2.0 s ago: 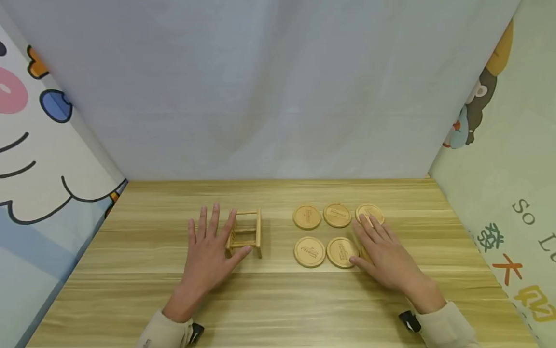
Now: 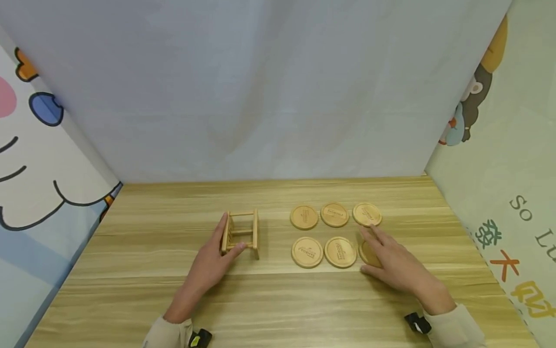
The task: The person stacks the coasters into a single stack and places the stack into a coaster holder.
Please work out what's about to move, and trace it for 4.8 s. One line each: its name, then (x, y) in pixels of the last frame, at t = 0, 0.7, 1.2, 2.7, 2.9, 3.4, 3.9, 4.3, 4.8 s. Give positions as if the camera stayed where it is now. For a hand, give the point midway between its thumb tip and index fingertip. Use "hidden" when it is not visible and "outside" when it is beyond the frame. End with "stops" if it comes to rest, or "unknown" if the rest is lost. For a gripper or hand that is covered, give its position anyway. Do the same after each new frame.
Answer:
round wooden coaster: (374, 251) (374, 251) (374, 251) (377, 250) (376, 250) (372, 247) (364, 247) (358, 248) (354, 250)
right hand: (352, 242) (360, 245) (363, 244) (362, 243) (360, 242) (356, 239) (349, 241) (345, 242) (341, 244)

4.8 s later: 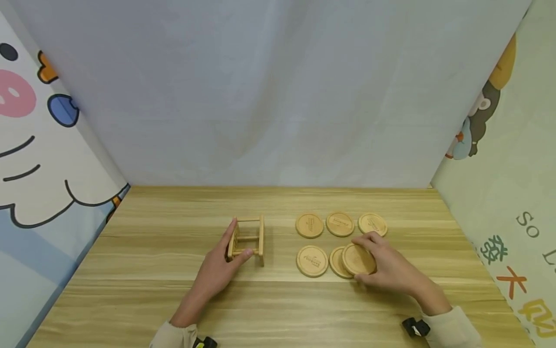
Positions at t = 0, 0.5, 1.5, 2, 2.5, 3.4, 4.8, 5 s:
round wooden coaster: (360, 259) (357, 259) (353, 259) (350, 259) stops
right hand: (346, 253) (343, 253) (340, 253) (338, 253) (335, 253) (334, 253) (327, 247) (327, 246)

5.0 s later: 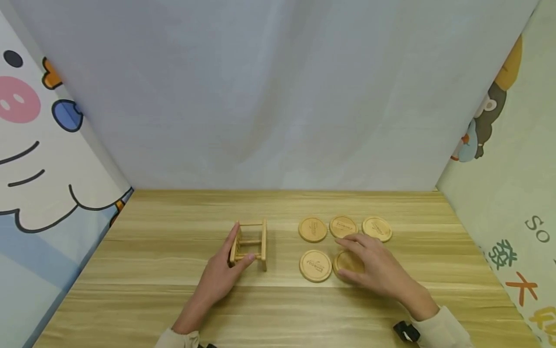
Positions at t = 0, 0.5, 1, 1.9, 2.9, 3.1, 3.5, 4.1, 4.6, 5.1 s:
right hand: (330, 250) (327, 249) (323, 250) (313, 254) (306, 257) (306, 258) stops

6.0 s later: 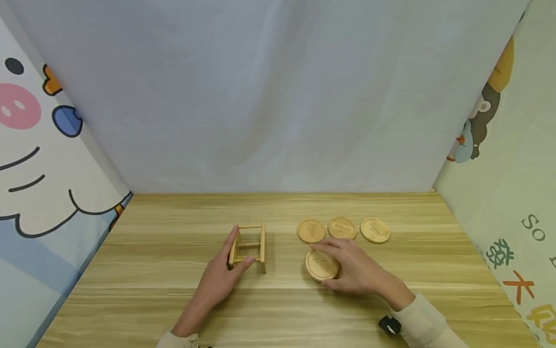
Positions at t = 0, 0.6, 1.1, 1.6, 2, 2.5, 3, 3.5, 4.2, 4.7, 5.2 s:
round wooden coaster: (322, 265) (330, 258) (337, 257) (344, 258) (348, 259) (350, 260) stops
right hand: (311, 258) (320, 253) (328, 250) (334, 251) (336, 252) (338, 253) (339, 253) (338, 255) (339, 256) (339, 254) (344, 244)

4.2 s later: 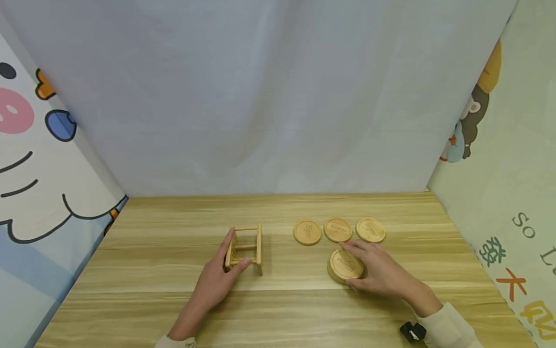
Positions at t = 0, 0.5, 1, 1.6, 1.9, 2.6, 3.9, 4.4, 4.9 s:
right hand: (335, 256) (335, 255) (339, 245) (350, 230) (355, 226) stops

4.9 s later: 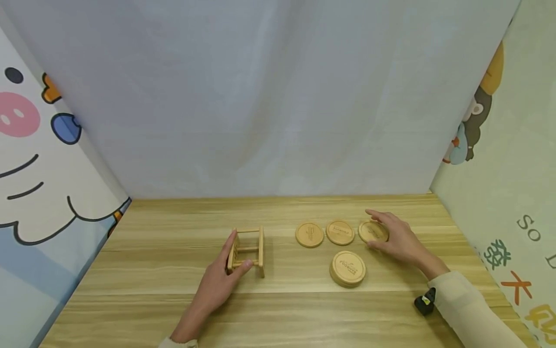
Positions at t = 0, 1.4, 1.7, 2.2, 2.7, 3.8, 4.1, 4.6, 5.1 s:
round wooden coaster: (373, 232) (373, 232) (374, 233) (375, 234) (376, 236) (377, 239) (376, 241) (373, 244) (368, 247)
right hand: (357, 224) (358, 225) (357, 227) (359, 228) (360, 231) (359, 234) (358, 236) (356, 239) (350, 241)

